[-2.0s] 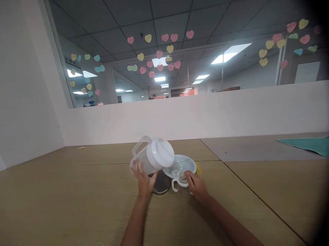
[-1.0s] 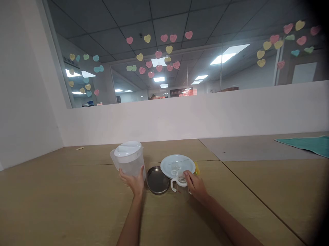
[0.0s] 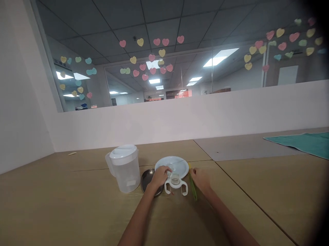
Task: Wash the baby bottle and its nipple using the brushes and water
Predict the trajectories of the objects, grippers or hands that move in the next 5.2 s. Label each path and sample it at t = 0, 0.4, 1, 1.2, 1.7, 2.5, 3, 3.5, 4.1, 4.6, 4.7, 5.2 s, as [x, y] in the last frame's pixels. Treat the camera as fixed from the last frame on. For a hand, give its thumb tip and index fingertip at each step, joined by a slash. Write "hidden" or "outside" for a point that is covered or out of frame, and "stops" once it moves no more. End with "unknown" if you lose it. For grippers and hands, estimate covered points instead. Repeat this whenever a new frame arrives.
yellow sponge brush with green handle: [192, 181] [195, 177] [186, 161] [178, 163] [172, 165] [170, 169] [174, 170] [172, 169] [177, 164] [178, 164] stops
bottle straw with white disc and weighted tip: hidden hidden hidden hidden hidden [153, 167] [150, 167] [149, 167] [151, 178] [148, 179] [148, 180] [145, 181]
left hand: [167, 172]/[172, 172] [165, 173]/[171, 171] [162, 170]/[165, 170] [162, 170]/[164, 171] [162, 171]/[165, 170] [156, 167]/[157, 167] [153, 167]/[154, 166] [149, 166]/[150, 166] [152, 173]/[151, 175] [152, 174]/[153, 173] [157, 172]/[159, 170] [165, 173]/[168, 175]
right hand: [192, 169]/[193, 175] [194, 180]/[194, 182] [193, 165]/[194, 167] [187, 167]/[186, 168] [185, 170]/[181, 167] [188, 172]/[180, 169] [190, 171]/[182, 168] [189, 171]/[180, 168] [193, 170]/[186, 165] stops

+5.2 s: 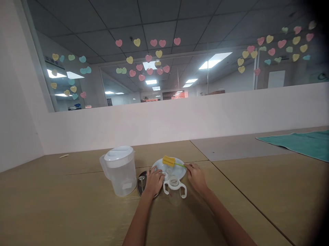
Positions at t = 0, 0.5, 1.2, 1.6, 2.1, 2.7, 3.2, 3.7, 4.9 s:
yellow sponge brush with green handle: [178, 165] [179, 165] [175, 171] [178, 166] [181, 162] [185, 164] [186, 164] [183, 163] [182, 163]
white bottle collar with nipple: [165, 175] [162, 174] [158, 169] [146, 170] [149, 175] hidden hidden [164, 175] [164, 175]
clear dome bottle cap: hidden hidden hidden [169, 174] [169, 174] [169, 174] [167, 167] [165, 161] [150, 177]
left hand: [162, 175]/[166, 177] [163, 176]/[162, 177] [159, 168]/[160, 166] [148, 168]/[147, 166] [149, 177]/[145, 167] [161, 177]/[161, 166] [173, 169]/[172, 166] [167, 164]/[166, 157] [148, 180]/[150, 169]
right hand: [191, 170]/[184, 165] [190, 170]/[184, 166] [189, 175]/[181, 172] [190, 172]/[184, 166] [192, 169]/[187, 164] [194, 168]/[190, 167] [194, 168]/[190, 167] [194, 168]/[189, 167] [191, 168]/[188, 166]

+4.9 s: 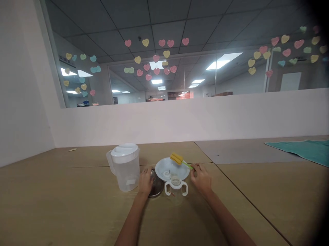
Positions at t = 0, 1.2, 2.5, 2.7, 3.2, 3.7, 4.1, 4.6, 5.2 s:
white bottle collar with nipple: [167, 174] [167, 174] [167, 174] [167, 174] [166, 172] [166, 170] [168, 166] [154, 176] [157, 184]
left hand: [151, 178]/[154, 167] [173, 178]/[172, 174] [154, 177]/[152, 176] [155, 181]/[154, 179] [165, 176]/[168, 176] [165, 172]/[166, 171] [167, 171]/[168, 168] [155, 176]/[153, 175] [160, 185]/[157, 179]

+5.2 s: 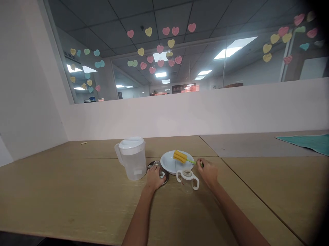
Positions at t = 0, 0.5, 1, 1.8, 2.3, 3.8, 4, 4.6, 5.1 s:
clear baby bottle with white handles: [188, 182] [188, 181] [191, 185] [191, 185] [191, 185] [191, 185] [191, 185] [172, 168] [159, 165]
yellow sponge brush with green handle: [190, 161] [190, 158] [191, 158] [191, 157] [191, 157] [191, 157] [191, 157] [195, 156] [185, 166]
left hand: [165, 175]/[162, 170] [190, 183]/[188, 168] [195, 184]/[191, 172] [195, 186]/[189, 171] [197, 186]/[192, 174] [197, 188]/[191, 173] [198, 189]/[186, 166] [178, 169]/[171, 160] [166, 166]/[164, 157]
right hand: [200, 160]/[199, 163] [200, 158]/[199, 162] [200, 158]/[199, 162] [200, 158]/[199, 161] [200, 158]/[199, 161] [200, 158]/[199, 162] [200, 158]/[199, 161] [202, 157]/[198, 160] [194, 162]/[198, 170]

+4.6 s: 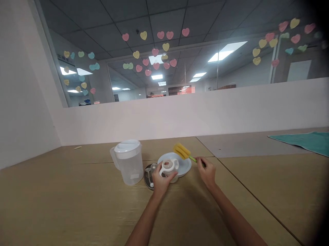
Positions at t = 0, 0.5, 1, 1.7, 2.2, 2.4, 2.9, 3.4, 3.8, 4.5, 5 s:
clear baby bottle with white handles: [170, 171] [157, 168] [160, 167] [159, 168] [181, 182] [186, 189] [185, 187] stops
yellow sponge brush with green handle: [192, 158] [181, 168] [176, 168] [194, 161] [192, 170] [192, 171] [193, 171] [191, 175] [188, 179] stops
bottle straw with white disc and weighted tip: [149, 176] [149, 176] [149, 176] [149, 176] [149, 176] [149, 176] [149, 176] [149, 176] [149, 174] [148, 171] [155, 156]
thin wire straw brush: [173, 166] [173, 166] [173, 166] [173, 166] [173, 166] [173, 166] [173, 166] [173, 166] [173, 166] [170, 160] [176, 140]
left hand: [176, 172]/[168, 162] [163, 168]/[161, 160] [165, 170]/[170, 163] [162, 166]/[156, 159] [183, 187]/[172, 166] [191, 196]/[183, 172] [188, 188]/[184, 174] [187, 188]/[181, 171] [154, 169]/[155, 169] [155, 174]/[152, 177] [156, 161]/[160, 158]
right hand: [199, 158]/[195, 161] [191, 164]/[195, 171] [187, 167]/[190, 173] [201, 166]/[201, 164] [196, 175]/[197, 174] [193, 176]/[196, 177] [192, 175]/[194, 177] unknown

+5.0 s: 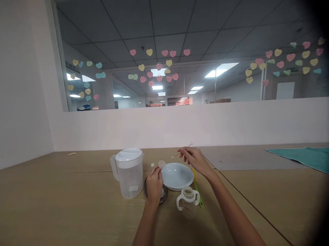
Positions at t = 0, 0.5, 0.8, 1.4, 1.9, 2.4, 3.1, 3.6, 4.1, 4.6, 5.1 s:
bottle straw with white disc and weighted tip: [158, 165] [167, 175] [169, 175] [169, 177] [168, 178] [169, 177] [173, 177] [176, 178] [171, 177] [166, 176] [162, 178]
thin wire straw brush: [182, 150] [180, 160] [174, 163] hidden hidden hidden [178, 168] [182, 155] [182, 168] [173, 173] [172, 179]
left hand: [159, 171]/[163, 168] [171, 175]/[172, 173] [171, 176]/[173, 173] [173, 176]/[177, 177] [173, 175]/[176, 179] [173, 176]/[176, 178] [176, 177]/[180, 176] [177, 179]/[180, 180] [173, 179]/[176, 177] [171, 176]/[173, 175] [160, 183]/[165, 177]
right hand: [182, 149]/[178, 154] [178, 151]/[181, 164] [171, 156]/[174, 167] [168, 167]/[171, 174] [168, 171]/[168, 173] [168, 166]/[169, 173] [176, 156]/[184, 168] [189, 145]/[193, 159] [186, 165]/[187, 170] [170, 175]/[167, 175] [182, 183]/[180, 183]

